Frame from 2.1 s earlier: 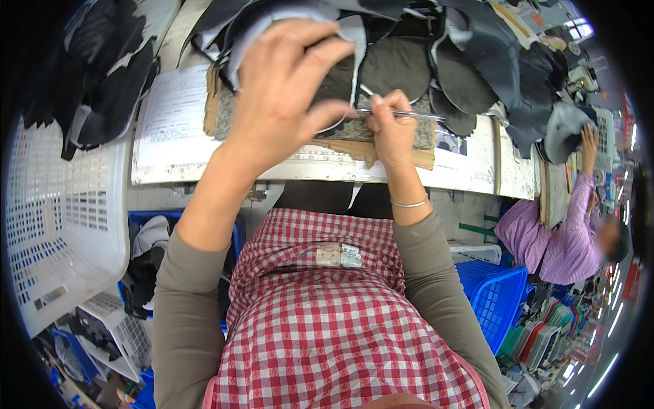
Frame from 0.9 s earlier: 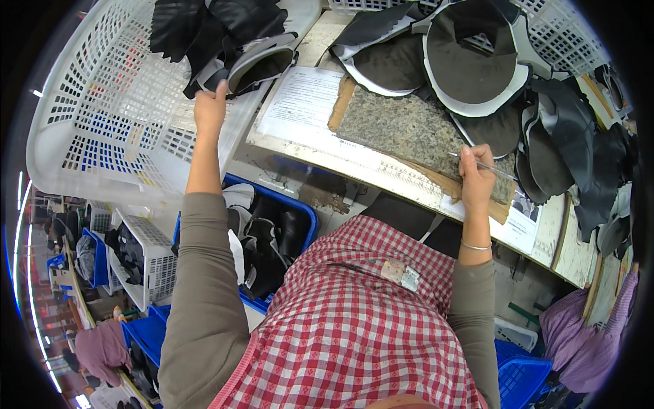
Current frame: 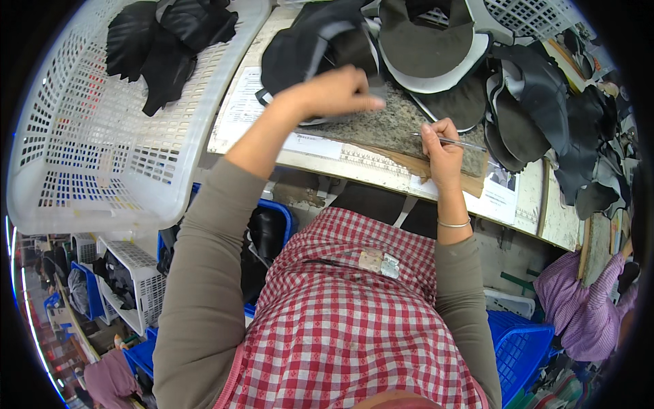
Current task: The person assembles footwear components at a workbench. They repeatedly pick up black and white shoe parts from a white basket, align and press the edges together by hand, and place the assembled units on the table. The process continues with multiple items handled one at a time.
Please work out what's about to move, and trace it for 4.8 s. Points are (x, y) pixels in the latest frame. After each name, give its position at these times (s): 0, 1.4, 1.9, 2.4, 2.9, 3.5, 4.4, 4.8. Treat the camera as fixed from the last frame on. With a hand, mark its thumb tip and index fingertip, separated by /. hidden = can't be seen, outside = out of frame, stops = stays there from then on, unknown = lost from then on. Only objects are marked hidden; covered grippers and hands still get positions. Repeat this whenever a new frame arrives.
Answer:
silver pen: (452, 142) (427, 117) (424, 123) (417, 127) (431, 128) (395, 121) stops
black shoe upper with white lining: (312, 56) (315, 70) (319, 7) (369, 28) stops
black shoe upper with white lining: (169, 70) (169, 70) (169, 70) (166, 66) (234, 64) (302, 83) (313, 89) (311, 91)
left hand: (366, 107)/(360, 84) (351, 92)/(359, 67) outside (180, 46)/(163, 37) (186, 40)/(183, 37) (309, 143)/(320, 89) (351, 88)/(354, 60) (343, 79)/(349, 57)
right hand: (423, 126)/(429, 136) (397, 104)/(405, 117) (388, 114)/(401, 124) (386, 122)/(397, 129) (400, 107)/(392, 110) (366, 111)/(370, 94) (363, 113)/(374, 115) (362, 115)/(375, 121)

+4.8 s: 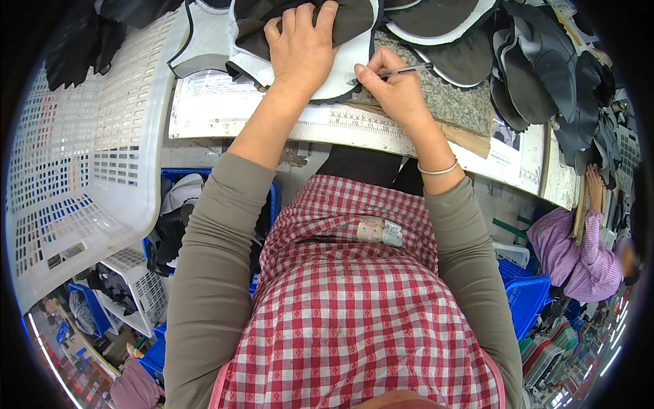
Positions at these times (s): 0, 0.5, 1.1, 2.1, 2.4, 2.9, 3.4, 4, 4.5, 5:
silver pen: (393, 72) (430, 81) hidden (413, 97) (418, 92) (411, 62) (462, 96) (408, 79) (427, 81) (414, 83)
black shoe upper with white lining: (286, 46) (270, 20) (563, 24) (555, 46) stops
black shoe upper with white lining: outside outside outside outside outside outside (343, 18) (344, 28) (343, 22) (395, 12)
left hand: (325, 28)/(331, 2) (282, 16)/outside unknown
right hand: (352, 69)/(367, 74) (392, 64)/(402, 77) (377, 76)/(388, 81) (374, 89)/(378, 95) (377, 80)/(377, 88) (372, 46)/(385, 30) (432, 72)/(422, 68) (371, 69)/(384, 74) (382, 73)/(394, 84) (379, 82)/(390, 92)

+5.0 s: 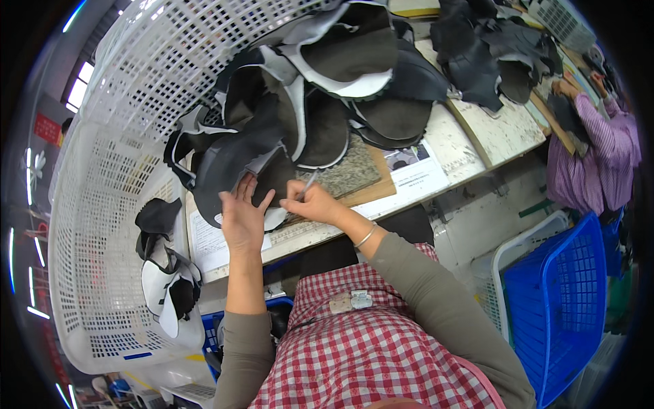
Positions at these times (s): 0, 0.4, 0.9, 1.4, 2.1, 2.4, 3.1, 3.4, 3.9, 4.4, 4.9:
silver pen: (306, 187) (299, 190) (313, 189) (310, 194) (324, 187) (317, 197) (326, 159) (368, 167) (350, 174) (346, 170) (364, 161)
black shoe upper with white lining: (245, 169) (207, 167) (227, 149) stops
black shoe upper with white lining: (171, 288) (171, 288) (171, 288) (181, 289) (116, 263) (199, 184) (274, 167) (276, 170) (278, 172) (279, 179) (273, 195)
left hand: (225, 189)/(242, 173) (155, 187)/(172, 149) (244, 165)/(259, 171) (152, 283)/(157, 261) (93, 289)/(90, 281) (177, 204)/(183, 191) (278, 232)/(274, 232) (307, 192)/(297, 183) (293, 174)/(288, 171) (295, 172)/(289, 169) (247, 202)/(247, 190)
right hand: (282, 204)/(295, 204) (279, 208)/(292, 207) (284, 197)/(280, 199) (282, 202)/(277, 201) (295, 192)/(287, 193) (290, 202)/(285, 183) (312, 175)/(318, 163) (345, 159)/(340, 153) (317, 185)/(329, 181) (319, 183)/(333, 180) (339, 163)/(355, 167)

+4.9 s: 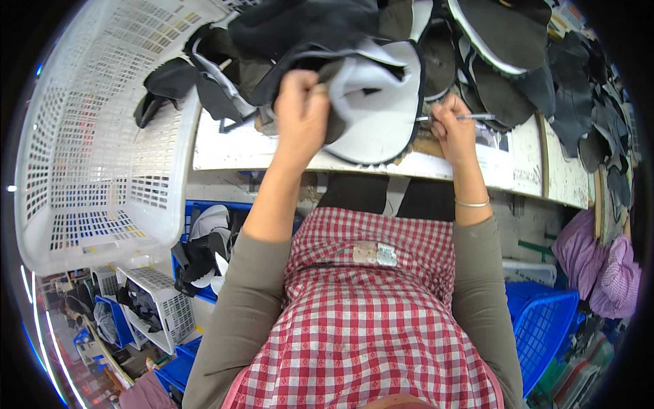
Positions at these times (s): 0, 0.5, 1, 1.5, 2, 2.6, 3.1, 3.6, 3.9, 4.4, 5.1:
silver pen: (458, 118) (460, 120) (457, 117) (457, 114) (424, 115) (545, 229) (525, 184) (504, 149) (468, 138) (456, 119) (481, 122)
black shoe upper with white lining: (353, 97) (99, 26) (228, 8) stops
black shoe upper with white lining: (166, 85) (166, 85) (166, 85) (165, 93) (95, 82) (469, 74) (393, 69) (393, 62) (403, 62) (394, 62) (387, 68)
right hand: (431, 103)/(445, 117) (430, 110)/(443, 121) (434, 112)/(446, 123) (424, 108)/(423, 115) (401, 103)/(380, 92) (522, 179)/(533, 131) (406, 123)/(401, 118) (493, 130)/(461, 118) (427, 121)/(433, 125) (421, 107)/(433, 118) (454, 100)/(445, 116)

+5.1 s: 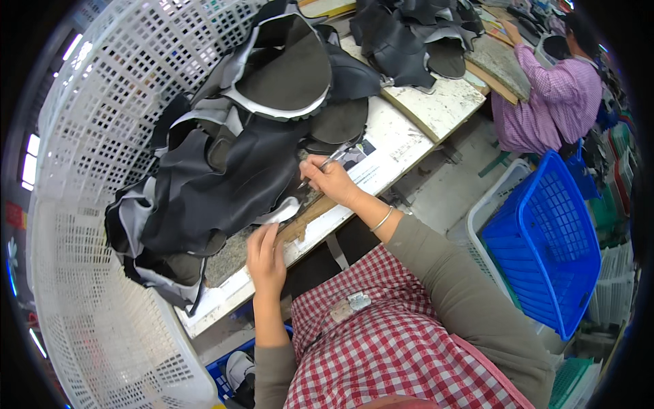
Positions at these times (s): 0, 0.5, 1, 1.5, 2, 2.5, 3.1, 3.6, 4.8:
silver pen: (325, 163) (334, 171) (340, 171) (332, 176) (375, 152) (376, 125) stops
white plastic basket: (107, 322) (108, 349) (108, 352) (98, 296) (106, 337) stops
black shoe upper with white lining: (250, 179) (250, 179) (250, 179) (250, 179) (250, 179) (250, 179) (260, 187) (271, 174) (239, 227)
left hand: (274, 245)/(269, 227) (209, 372)/(188, 356) (191, 359)/(172, 337) (172, 367)/(157, 362) (232, 365)/(214, 366) (169, 260)/(158, 249) (231, 170)/(234, 172) (231, 222)/(237, 200) (243, 264)/(233, 250)
right hand: (299, 166)/(307, 180) (306, 171)/(305, 178) (312, 172)/(313, 176) (300, 179)/(305, 194) (358, 160)/(354, 166) (376, 133)/(380, 130) (404, 137)/(400, 129) (348, 195)/(337, 171) (298, 223)/(301, 212)

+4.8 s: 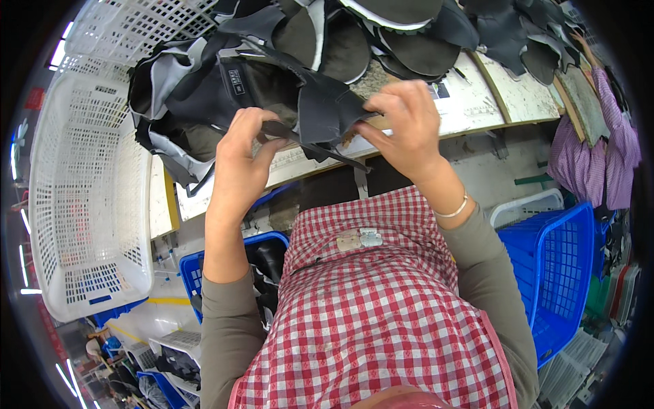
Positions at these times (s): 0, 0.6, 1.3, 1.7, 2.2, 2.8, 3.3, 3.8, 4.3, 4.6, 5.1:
black shoe upper with white lining: (291, 102) (277, 92) (298, 119) (294, 131) (284, 98) (309, 91) (304, 99) (285, 87) (313, 87) (314, 87) (300, 103)
left hand: (278, 145)/(275, 124) (274, 146)/(274, 134) (292, 183)/(288, 158) (282, 191)/(274, 166) (242, 103)/(202, 88) (310, 130)/(296, 106) (262, 119)/(272, 113) (306, 151)/(326, 128) (350, 139)/(351, 132) (324, 145)/(342, 127) (290, 162)/(314, 122)
right hand: (360, 122)/(372, 109) (326, 81)/(305, 65) (338, 147)/(326, 140) (345, 166)/(321, 155) (316, 74)/(326, 73) (341, 108)/(340, 108) (343, 107)/(342, 113) (348, 73)/(336, 79) (387, 102)/(367, 95) (372, 89)/(357, 91) (324, 102)/(316, 103)

